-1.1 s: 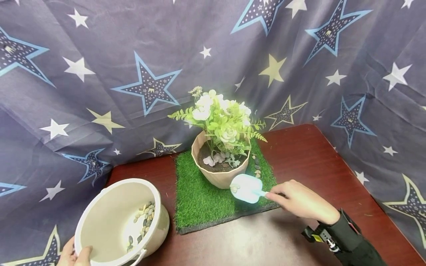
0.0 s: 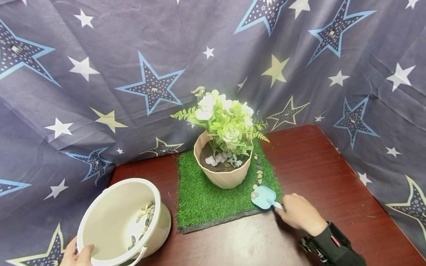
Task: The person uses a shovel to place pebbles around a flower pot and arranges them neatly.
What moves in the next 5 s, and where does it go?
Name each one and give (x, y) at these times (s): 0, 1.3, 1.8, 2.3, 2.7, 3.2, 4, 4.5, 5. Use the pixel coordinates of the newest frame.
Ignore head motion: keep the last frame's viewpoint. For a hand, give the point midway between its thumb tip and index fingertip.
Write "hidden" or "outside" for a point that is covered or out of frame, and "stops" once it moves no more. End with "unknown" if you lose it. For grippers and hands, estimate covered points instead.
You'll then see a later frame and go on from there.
light blue plastic shovel: (266, 198) (263, 195) (265, 194) (266, 197) (263, 197) (257, 200) (256, 211) (254, 212) (255, 209)
right hand: (270, 210) (270, 204) (271, 205) (272, 209) (269, 207) (264, 210) (263, 221) stops

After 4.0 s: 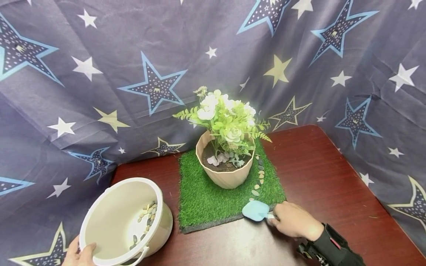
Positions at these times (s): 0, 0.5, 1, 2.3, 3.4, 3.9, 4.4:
white plastic bucket: (126, 222) (126, 222) (126, 222) (165, 225) stops
light blue plastic shovel: (258, 211) (256, 212) (257, 209) (164, 215) (175, 233) (171, 240) (170, 233)
left hand: (89, 235) (86, 236) (87, 235) (124, 234) stops
right hand: (265, 221) (263, 220) (263, 219) (169, 210) (184, 232) (184, 237) (186, 232)

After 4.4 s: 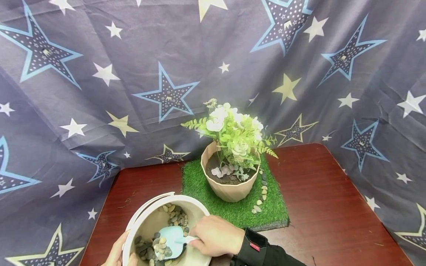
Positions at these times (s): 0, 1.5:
light blue plastic shovel: (172, 242) (184, 231)
right hand: (188, 241) (196, 234)

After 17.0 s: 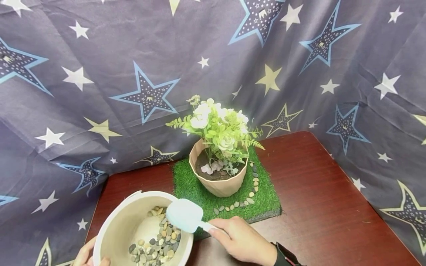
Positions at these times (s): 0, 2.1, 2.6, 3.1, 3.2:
white plastic bucket: (144, 231) hidden hidden (163, 236) (162, 236)
light blue plastic shovel: (187, 216) (171, 249) (167, 253) (174, 241) (175, 242)
scoopful of mixed pebbles: hidden hidden (159, 260) (166, 245) (167, 246)
right hand: (201, 230) (182, 250) (181, 256) (188, 247) (190, 247)

